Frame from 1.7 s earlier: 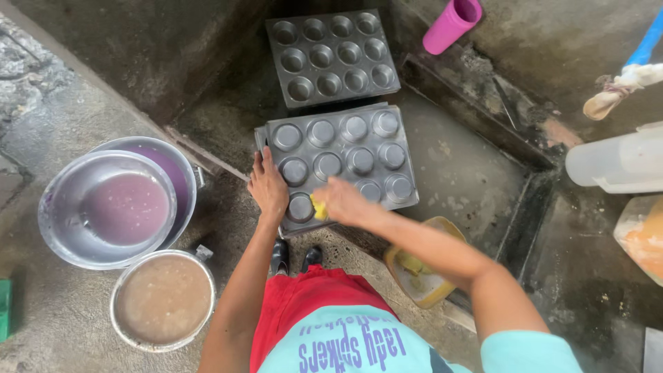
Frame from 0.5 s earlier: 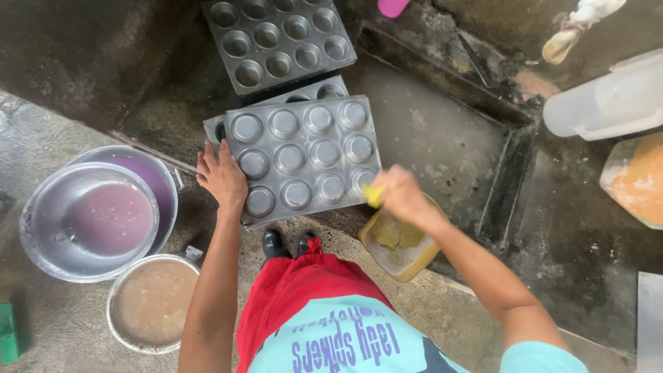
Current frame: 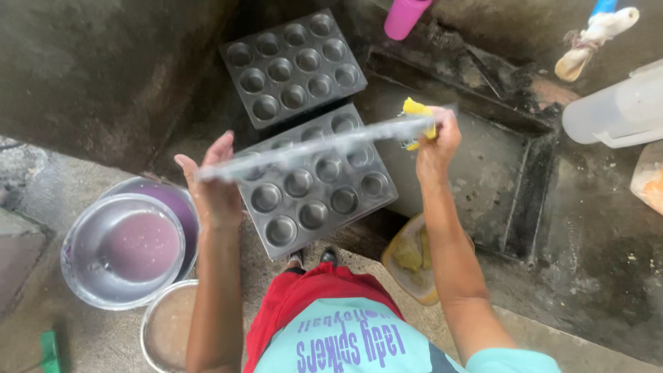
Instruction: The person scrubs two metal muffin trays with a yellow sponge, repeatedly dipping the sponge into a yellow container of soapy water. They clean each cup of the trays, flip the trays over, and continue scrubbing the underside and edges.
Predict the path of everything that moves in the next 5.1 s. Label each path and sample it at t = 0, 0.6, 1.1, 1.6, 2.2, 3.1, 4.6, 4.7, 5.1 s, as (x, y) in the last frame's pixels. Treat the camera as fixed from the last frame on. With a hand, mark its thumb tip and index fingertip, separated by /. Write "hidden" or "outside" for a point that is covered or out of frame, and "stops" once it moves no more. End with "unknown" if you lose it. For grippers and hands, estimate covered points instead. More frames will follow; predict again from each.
metal muffin tray: (321, 145) (289, 58) stops
metal muffin tray: (314, 184) (314, 184) (314, 184) (314, 184) (314, 184) (314, 184) (303, 162) (311, 162) (300, 174)
yellow sponge with green scouring side: (417, 121) (365, 155) (408, 198) (414, 250) (416, 260) (452, 226) (304, 104) (241, 121) (327, 130)
worn pale yellow scrub pad: (410, 254) (410, 254) (410, 254) (410, 254) (442, 236) hidden hidden (379, 241) (379, 241)
left hand: (190, 157)/(224, 138) (252, 103)/(232, 72) (287, 117)/(279, 89) (396, 230)/(408, 222) (420, 250)/(419, 243) (443, 229)/(447, 222) (262, 189)/(227, 178) (265, 191)/(233, 179) (245, 192)/(228, 191)
right hand: (420, 128)/(427, 128) (375, 148)/(374, 139) (416, 194)/(423, 185) (423, 236)/(445, 221) (451, 244)/(453, 230) (437, 241)/(463, 219) (293, 114)/(298, 112) (249, 127)/(251, 124) (329, 134)/(330, 137)

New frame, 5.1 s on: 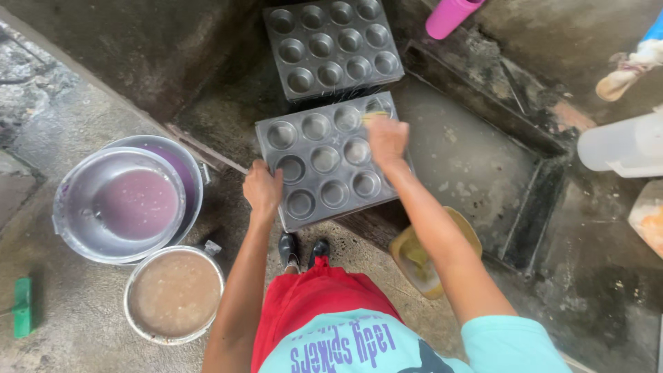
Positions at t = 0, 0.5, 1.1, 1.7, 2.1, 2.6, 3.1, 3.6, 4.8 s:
metal muffin tray: (334, 160) (339, 145) (341, 148) (363, 126) (349, 154) (343, 150) (335, 147) (341, 151) (340, 156)
yellow sponge with green scouring side: (372, 119) (297, 189) (443, 183) (433, 145) (425, 120) (272, 113) (413, 176) (305, 194) (389, 131)
left hand: (280, 168)/(264, 164) (283, 160)/(265, 155) (294, 160)/(283, 143) (290, 133)/(299, 127) (273, 164)/(288, 139) (332, 169)/(313, 140) (329, 166)/(302, 134) (311, 154)/(280, 133) (272, 157)/(264, 135)
right hand: (373, 124)/(374, 126) (292, 193)/(295, 191) (463, 179)/(446, 171) (435, 100)/(414, 100) (424, 119)/(428, 110) (292, 118)/(283, 114) (419, 186)/(413, 175) (311, 200)/(305, 191) (386, 132)/(379, 128)

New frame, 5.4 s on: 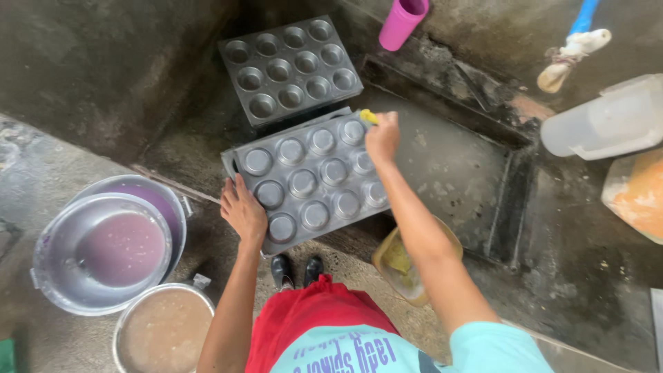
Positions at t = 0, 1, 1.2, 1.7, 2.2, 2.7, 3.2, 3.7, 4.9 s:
metal muffin tray: (311, 181) (312, 174) (315, 172) (317, 178) (316, 179) (311, 179) (313, 164) (336, 178) (300, 62)
yellow sponge with green scouring side: (369, 117) (333, 192) (265, 215) (293, 217) (327, 203) (366, 210) (392, 135) (452, 122) (295, 111)
left hand: (252, 192)/(239, 174) (248, 188)/(237, 170) (248, 187)/(236, 169) (250, 188)/(237, 169) (247, 186)/(236, 168) (247, 186)/(237, 170) (250, 167)/(246, 168) (234, 175)/(259, 164) (236, 177)/(236, 165)
right hand: (378, 130)/(375, 124) (338, 197)/(333, 198) (273, 215)/(271, 217) (299, 215)/(295, 216) (325, 195)/(324, 194) (374, 210)/(369, 210) (388, 144)/(394, 137) (425, 138)/(445, 141) (296, 116)/(298, 110)

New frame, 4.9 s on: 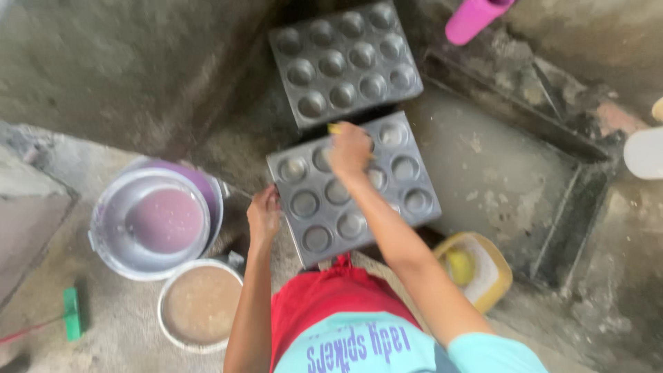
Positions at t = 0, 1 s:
yellow sponge with green scouring side: (336, 130) (365, 228)
left hand: (268, 194)/(270, 181) (297, 208)/(278, 207)
right hand: (336, 136)/(339, 128) (364, 235)/(365, 230)

